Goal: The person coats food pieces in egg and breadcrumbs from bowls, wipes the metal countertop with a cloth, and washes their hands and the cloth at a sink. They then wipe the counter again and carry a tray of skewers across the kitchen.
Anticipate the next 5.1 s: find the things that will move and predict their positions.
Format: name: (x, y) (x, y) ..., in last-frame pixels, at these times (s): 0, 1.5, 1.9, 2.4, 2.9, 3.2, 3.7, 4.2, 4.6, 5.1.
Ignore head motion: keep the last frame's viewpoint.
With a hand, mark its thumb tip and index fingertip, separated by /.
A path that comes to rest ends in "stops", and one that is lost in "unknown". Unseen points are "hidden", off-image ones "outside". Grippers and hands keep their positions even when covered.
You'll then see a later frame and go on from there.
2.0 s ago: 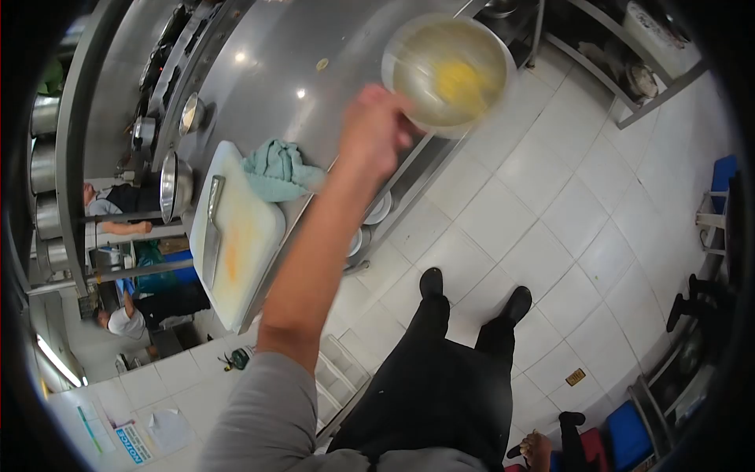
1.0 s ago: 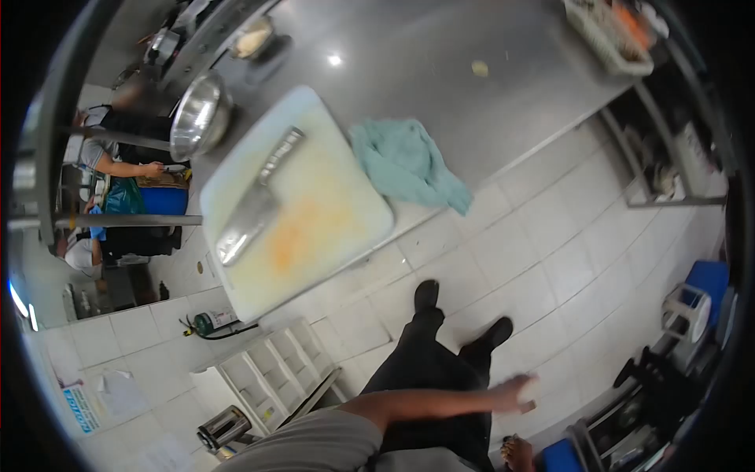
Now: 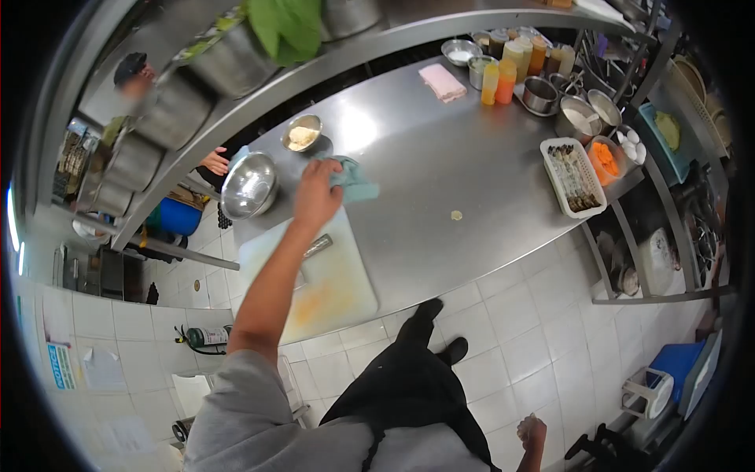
teal cleaning cloth: (350, 179) (408, 210) (509, 279) (385, 211) (504, 322) (399, 255) (516, 266) (447, 206) (487, 256) (435, 188)
left hand: (335, 188)/(338, 171) (407, 189)/(412, 171) (511, 264)/(526, 260) (386, 203)/(395, 188) (489, 318)/(506, 307) (401, 253)/(384, 233) (504, 257)/(516, 243) (452, 226)/(446, 203) (477, 274)/(483, 255) (445, 200)/(431, 183)
right hand: (533, 414)/(529, 419) (495, 468)/(494, 471) outside/(500, 471) outside (507, 465)/(501, 464) (499, 468)/(493, 471) (507, 461)/(504, 463) (509, 451)/(506, 451) (521, 445)/(516, 446) (494, 469)/(495, 468)

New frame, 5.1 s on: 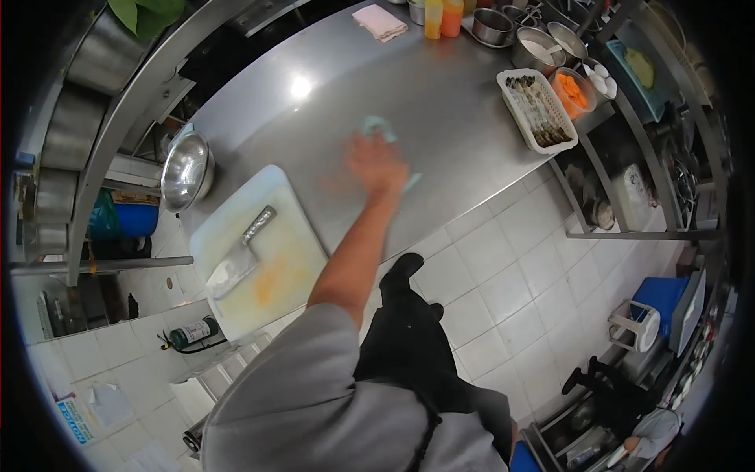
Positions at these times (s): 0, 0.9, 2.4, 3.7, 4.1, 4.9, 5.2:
teal cleaning cloth: (381, 135) hidden (363, 184) (458, 106) (456, 129) (452, 183) (468, 166)
left hand: (393, 146)/(374, 129) (444, 264)/(431, 254) (353, 177)/(343, 172) (471, 97)/(466, 87) (302, 141)/(296, 130) (453, 180)/(433, 174) (465, 163)/(447, 156)
right hand: (494, 419)/(496, 418) (509, 403)/(505, 405) (512, 372)/(508, 373) (528, 356)/(522, 358) (505, 373)/(501, 373) (502, 418)/(496, 420) (552, 401)/(548, 401)

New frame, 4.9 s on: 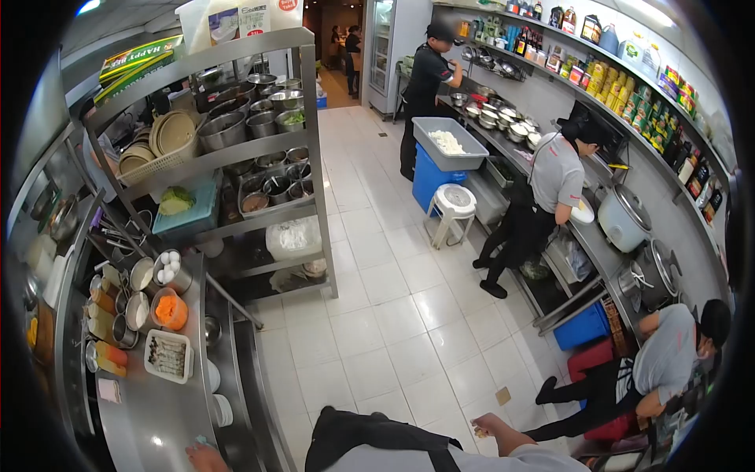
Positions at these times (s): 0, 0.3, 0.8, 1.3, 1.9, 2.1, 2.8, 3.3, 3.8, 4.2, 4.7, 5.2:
teal cleaning cloth: (201, 441) (193, 428) (196, 433) hidden hidden hidden (364, 222) (343, 204) (327, 190) (317, 180) (311, 146) (337, 114)
left hand: (196, 442)/(192, 449) (187, 430)/(183, 435) (187, 428)/(182, 435) (258, 421)/(252, 427) (359, 304)/(356, 312) (350, 299)/(347, 308) (369, 203)/(367, 212) (334, 221)/(331, 227) (338, 197)/(336, 205) (320, 168)/(318, 172) (316, 135)/(314, 139) (332, 109)/(331, 114)
right hand: (470, 422)/(472, 426) (462, 375)/(461, 378) (448, 365)/(447, 368) (445, 328)/(446, 333) (443, 302)/(445, 303) (443, 283)/(444, 287) (469, 262)/(469, 268) (454, 221)/(455, 225) (409, 161)/(408, 164) (406, 151)/(407, 153) (395, 139)/(395, 141) (375, 91)/(373, 92)

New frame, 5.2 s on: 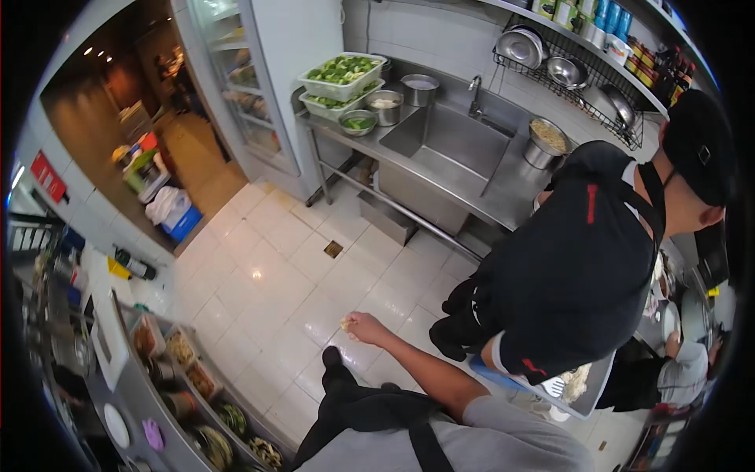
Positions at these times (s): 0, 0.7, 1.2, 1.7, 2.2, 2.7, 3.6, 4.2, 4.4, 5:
teal cleaning cloth: (314, 427) (266, 248) (360, 160) (445, 115) (431, 85) stops
left hand: (296, 431)/(301, 434) (265, 224)/(268, 230) (368, 133)/(374, 137) (451, 98)/(450, 101) (465, 93)/(465, 88) (472, 118)/(479, 113) (476, 119)/(474, 124) (471, 110)/(473, 118) (470, 124)/(469, 131) (461, 130)/(463, 136)
right hand: (349, 325)/(345, 325) (445, 161)/(441, 158) (469, 139)/(469, 137) (480, 127)/(478, 124) (480, 138)/(477, 136) (474, 116)/(473, 116) (479, 115)/(471, 110) (467, 119)/(470, 125) (464, 119)/(469, 122) (465, 120)/(462, 116)

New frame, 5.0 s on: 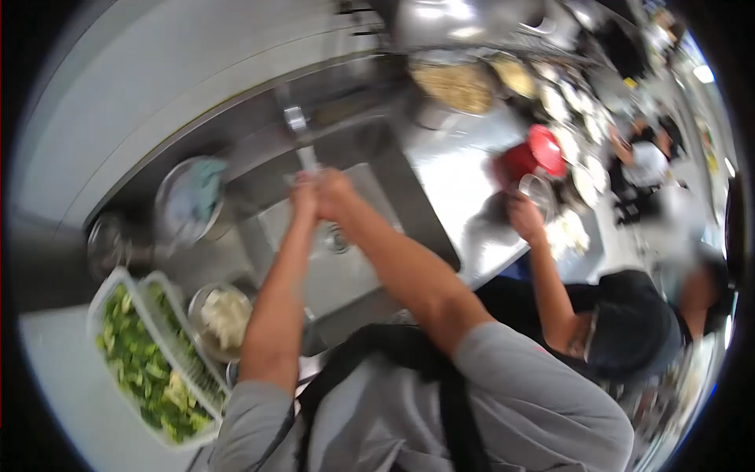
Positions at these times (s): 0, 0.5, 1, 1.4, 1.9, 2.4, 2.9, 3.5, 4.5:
teal cleaning cloth: (205, 189) (205, 189) (200, 185) (198, 176) (296, 183) (310, 203) (327, 207) (305, 197) hidden
left hand: (304, 174)/(313, 175) (335, 196)/(331, 179) (210, 199)/(209, 192) (204, 172)/(198, 177) (270, 176)/(289, 179) (304, 192)/(319, 187) (329, 187)/(321, 194) (288, 182)/(286, 182) (303, 182)/(317, 178)
right hand: (313, 171)/(303, 170) (325, 161)/(318, 166) (315, 172)/(306, 175) (301, 178)/(301, 174) (290, 180)/(291, 182) (308, 190)/(318, 191) (334, 214)/(333, 198) (339, 207)/(346, 191) (296, 196)/(306, 198)

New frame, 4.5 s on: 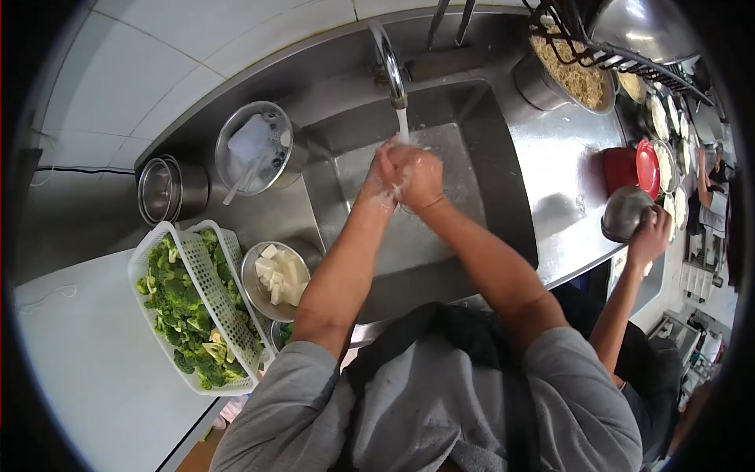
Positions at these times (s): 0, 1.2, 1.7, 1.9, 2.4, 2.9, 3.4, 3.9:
teal cleaning cloth: hidden (427, 175) (417, 165) (414, 163) (407, 156) (406, 176) (421, 166) (412, 181)
left hand: (392, 143)/(408, 141) (389, 189)/(375, 191) (395, 139)/(416, 149) (388, 138)/(415, 146) (392, 131)/(402, 133) (391, 136)/(398, 141) (410, 165)/(413, 156) (410, 191)/(410, 171)
right hand: (382, 159)/(393, 162) (447, 162)/(450, 155) (371, 185)/(388, 182) (389, 155)/(401, 163) (392, 186)/(389, 147) (433, 193)/(434, 181) (445, 140)/(451, 133) (408, 165)/(411, 158)

